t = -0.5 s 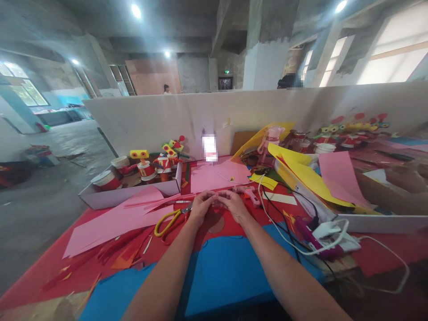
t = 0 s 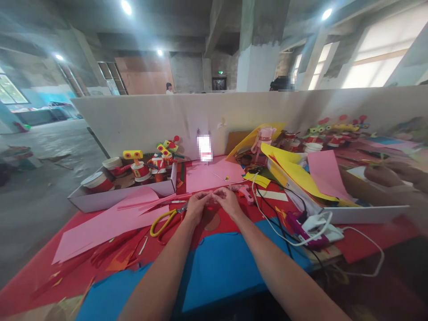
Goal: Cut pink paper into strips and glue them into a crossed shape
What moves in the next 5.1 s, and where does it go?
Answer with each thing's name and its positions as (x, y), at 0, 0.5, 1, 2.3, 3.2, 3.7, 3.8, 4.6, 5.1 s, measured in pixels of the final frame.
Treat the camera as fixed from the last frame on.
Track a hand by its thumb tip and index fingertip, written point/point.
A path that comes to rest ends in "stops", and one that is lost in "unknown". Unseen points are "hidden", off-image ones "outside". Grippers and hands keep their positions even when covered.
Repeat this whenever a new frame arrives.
pink hot glue gun: (243, 189) (240, 189) (238, 185) (226, 186) stops
right hand: (212, 194)/(215, 194) (244, 190)/(241, 188) (248, 192)/(245, 182) (230, 193)/(230, 195) (229, 194)/(228, 190) stops

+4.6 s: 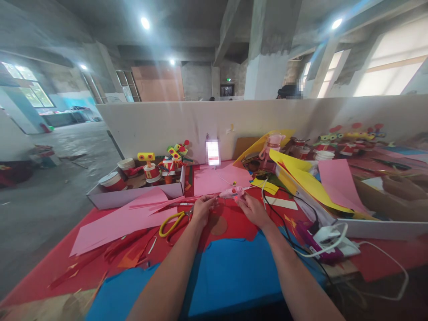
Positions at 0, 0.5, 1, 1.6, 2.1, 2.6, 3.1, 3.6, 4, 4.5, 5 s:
pink hot glue gun: (233, 192) (233, 191) (234, 190) (236, 190) (240, 190) (246, 195) (251, 199) stops
right hand: (237, 200)/(234, 194) (237, 200)/(234, 194) (237, 199)/(235, 193) (239, 198)/(237, 197) (241, 195)/(242, 200) (246, 201)/(249, 204) (222, 201)/(221, 189) (223, 199)/(220, 197) (223, 198)/(221, 198) (223, 199)/(221, 200) (222, 203)/(221, 203)

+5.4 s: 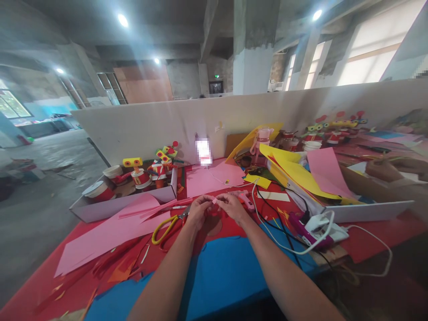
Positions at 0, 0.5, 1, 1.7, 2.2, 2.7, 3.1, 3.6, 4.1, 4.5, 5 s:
small accordion-folded pink paper piece: (214, 201) (214, 199) (215, 198) (216, 197) (215, 198) (219, 200) (220, 194) (218, 192) (221, 189) stops
yellow-handled scissors: (173, 220) (173, 220) (173, 220) (173, 220) (173, 220) (184, 212) (180, 216) (197, 195) (203, 202) (205, 205) (205, 205)
left hand: (214, 204)/(213, 200) (210, 205)/(218, 199) (212, 204)/(221, 200) (218, 198)/(216, 199) (216, 199)/(216, 199) (187, 205)/(188, 207) (176, 227)/(178, 216) (196, 206)/(198, 191) (197, 212)/(203, 200) stops
right hand: (215, 201)/(214, 201) (217, 200)/(216, 201) (220, 195)/(220, 200) (216, 198)/(219, 195) (216, 197)/(217, 196) (217, 196)/(219, 197) (219, 194)/(220, 193) (216, 193)/(218, 191) (223, 189)/(225, 186) stops

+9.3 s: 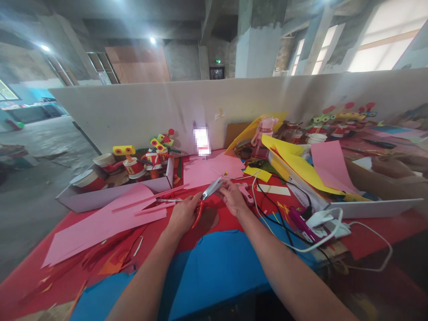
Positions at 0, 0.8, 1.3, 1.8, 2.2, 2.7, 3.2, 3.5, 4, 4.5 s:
small accordion-folded pink paper piece: (221, 181) (221, 182) (221, 182) (220, 183) (218, 187) (213, 187) (210, 188) stops
yellow-handled scissors: (203, 197) (201, 197) (201, 197) (198, 197) (189, 205) (173, 211) stops
left hand: (194, 207)/(202, 195) (193, 206)/(202, 195) (192, 208)/(200, 197) (190, 206)/(198, 195) (188, 208)/(191, 206) (211, 196)/(214, 182) (209, 192)/(207, 189) (206, 191)/(204, 188) (205, 189)/(203, 187) (208, 191)/(206, 190)
right hand: (217, 187)/(219, 183) (217, 187)/(219, 183) (217, 186)/(219, 183) (221, 183)/(224, 183) (221, 183)/(221, 187) (216, 188)/(213, 187) (211, 192)/(211, 185) (215, 190)/(213, 184) stops

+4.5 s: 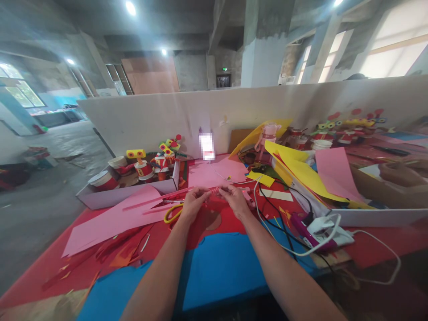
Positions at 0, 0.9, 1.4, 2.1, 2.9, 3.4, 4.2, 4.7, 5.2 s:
small accordion-folded pink paper piece: (213, 189) (212, 188) (213, 192) (195, 187) hidden hidden hidden hidden hidden
long pink paper strips: hidden hidden hidden hidden (162, 195) (210, 187) (204, 236) (214, 236) (216, 224)
left hand: (212, 193)/(210, 192) (208, 190)/(205, 189) (215, 196)/(213, 194) (191, 180)/(189, 181) (183, 187)/(182, 187) (212, 188)/(212, 192) (220, 195)/(220, 202) (215, 194)/(210, 202) (207, 189)/(205, 198)
right hand: (218, 190)/(218, 187) (222, 186)/(222, 187) (219, 190)/(219, 191) (217, 191)/(216, 194) (215, 194)/(214, 200) (216, 188)/(213, 191) (218, 188)/(219, 195) (213, 193)/(215, 198) (207, 203)/(212, 208)

